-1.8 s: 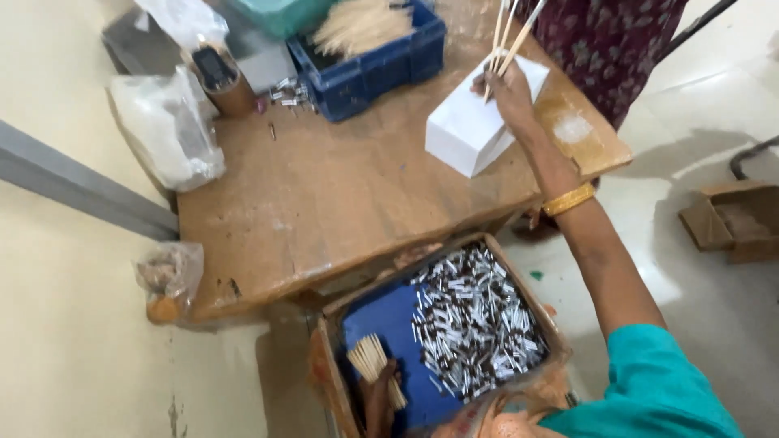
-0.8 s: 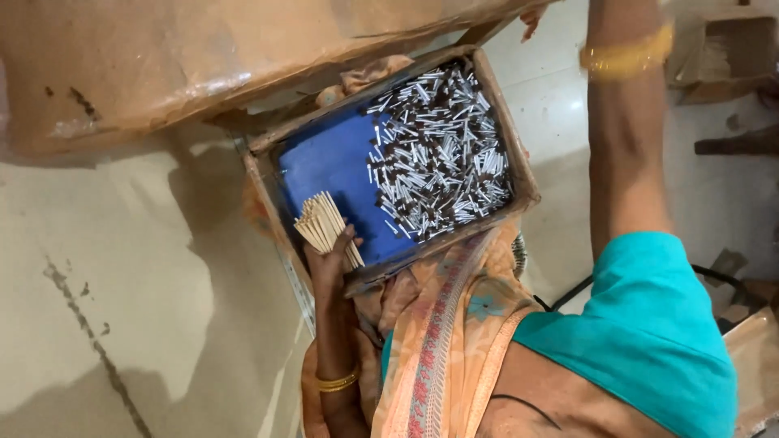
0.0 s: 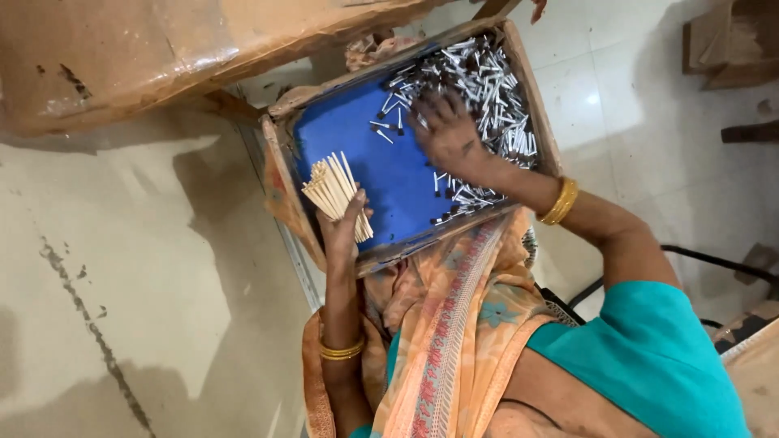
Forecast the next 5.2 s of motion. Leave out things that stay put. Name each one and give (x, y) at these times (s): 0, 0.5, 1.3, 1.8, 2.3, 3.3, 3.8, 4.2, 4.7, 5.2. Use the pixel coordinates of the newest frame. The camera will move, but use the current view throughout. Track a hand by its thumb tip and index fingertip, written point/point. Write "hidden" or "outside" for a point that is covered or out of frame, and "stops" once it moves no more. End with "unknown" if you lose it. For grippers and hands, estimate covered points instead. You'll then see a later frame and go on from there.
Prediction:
bundle of wooden brush handles: (337, 197) (328, 199) (361, 215) (367, 213) (356, 214) (387, 226) (348, 212) (350, 210) (394, 224) (341, 211)
small wooden-handled brush: hidden hidden (402, 208) (326, 190) stops
small wooden-handled brush: hidden hidden hidden hidden (399, 191) (412, 166) (363, 171) stops
small wooden-handled brush: hidden hidden hidden hidden hidden hidden hidden (382, 197) (399, 173) (378, 178)
left hand: (359, 192)/(353, 184) (353, 199)/(349, 193) (384, 216)/(387, 208) (387, 219)/(380, 214) (383, 214)/(382, 204) (394, 220)/(379, 209) (376, 218)/(366, 214) (379, 211)/(377, 200) (399, 224)/(385, 211) (362, 215)/(349, 200)
right hand: (426, 146)/(404, 118) (409, 132)/(415, 123) (414, 146)/(412, 149) (393, 146)/(401, 138) (401, 141)/(400, 142) (387, 143)/(392, 147) (393, 117)/(391, 108) (405, 139)/(403, 143) (393, 155)/(395, 156) (403, 117)/(402, 114)

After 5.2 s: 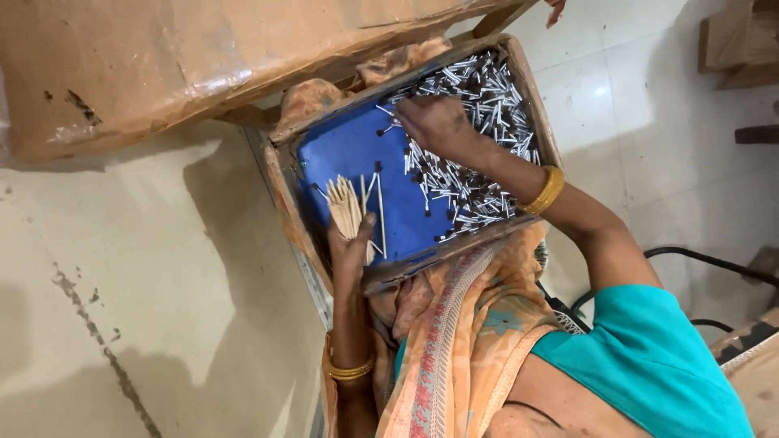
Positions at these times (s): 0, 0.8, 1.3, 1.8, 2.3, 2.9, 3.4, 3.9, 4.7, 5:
bundle of wooden brush handles: (347, 213) (388, 218) (354, 215) (363, 214) (367, 216) (352, 222) (358, 213) (397, 223) (353, 212) (353, 213)
small wooden-handled brush: hidden (414, 176) (398, 195) (398, 195) (398, 195) (398, 195) hidden hidden hidden hidden
small wooden-handled brush: hidden hidden (382, 218) (393, 223) (400, 205) (392, 205) hidden hidden hidden hidden
small wooden-handled brush: hidden hidden hidden hidden hidden hidden (390, 215) (400, 184) hidden hidden
left hand: (368, 217)/(356, 202) (387, 225)/(382, 213) (383, 217)/(379, 208) (394, 216)/(393, 205) (398, 219)/(396, 210) (378, 222)/(374, 213) (389, 215)/(385, 205) (403, 223)/(392, 212) (381, 212)/(382, 202) (386, 215)/(385, 204)
right hand: (410, 119)/(408, 116) (395, 154)/(394, 150) (398, 139)/(397, 134) (400, 169)/(399, 174) (407, 163)/(408, 167) (396, 129)/(399, 125) (404, 149)/(399, 155) (382, 156)/(384, 159) (406, 146)/(402, 152) (408, 149)/(405, 155)

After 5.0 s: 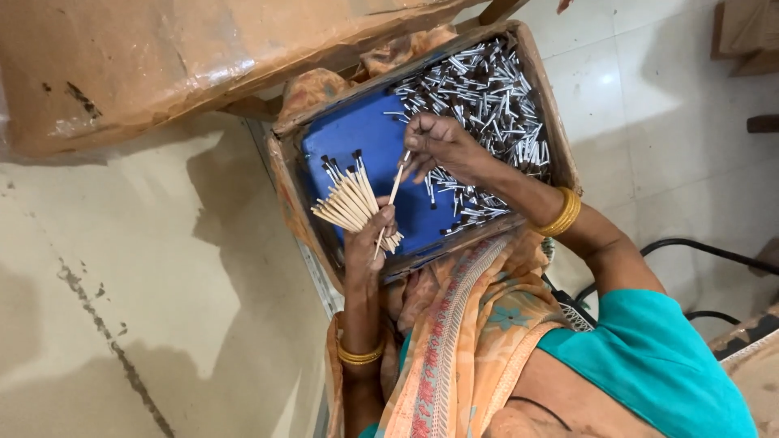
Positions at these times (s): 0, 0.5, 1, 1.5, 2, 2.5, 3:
bundle of wooden brush handles: (354, 208) (386, 222) (354, 212) (362, 216) (380, 209) (354, 209) (355, 213)
small wooden-handled brush: (391, 204) (391, 183) hidden hidden hidden hidden hidden
small wooden-handled brush: hidden hidden (382, 211) (397, 201) hidden hidden hidden
left hand: (387, 211)/(387, 200) (395, 226)/(384, 216) (384, 212)/(379, 201) (394, 217)/(386, 211) (383, 233)/(376, 213) (384, 209)/(385, 199) (386, 212)/(386, 202)
right hand: (410, 144)/(407, 150) (388, 148)/(394, 148) (397, 140)/(397, 140) (401, 161)/(402, 167) (422, 104)/(403, 95) (408, 144)/(403, 147) (406, 155)/(405, 162)

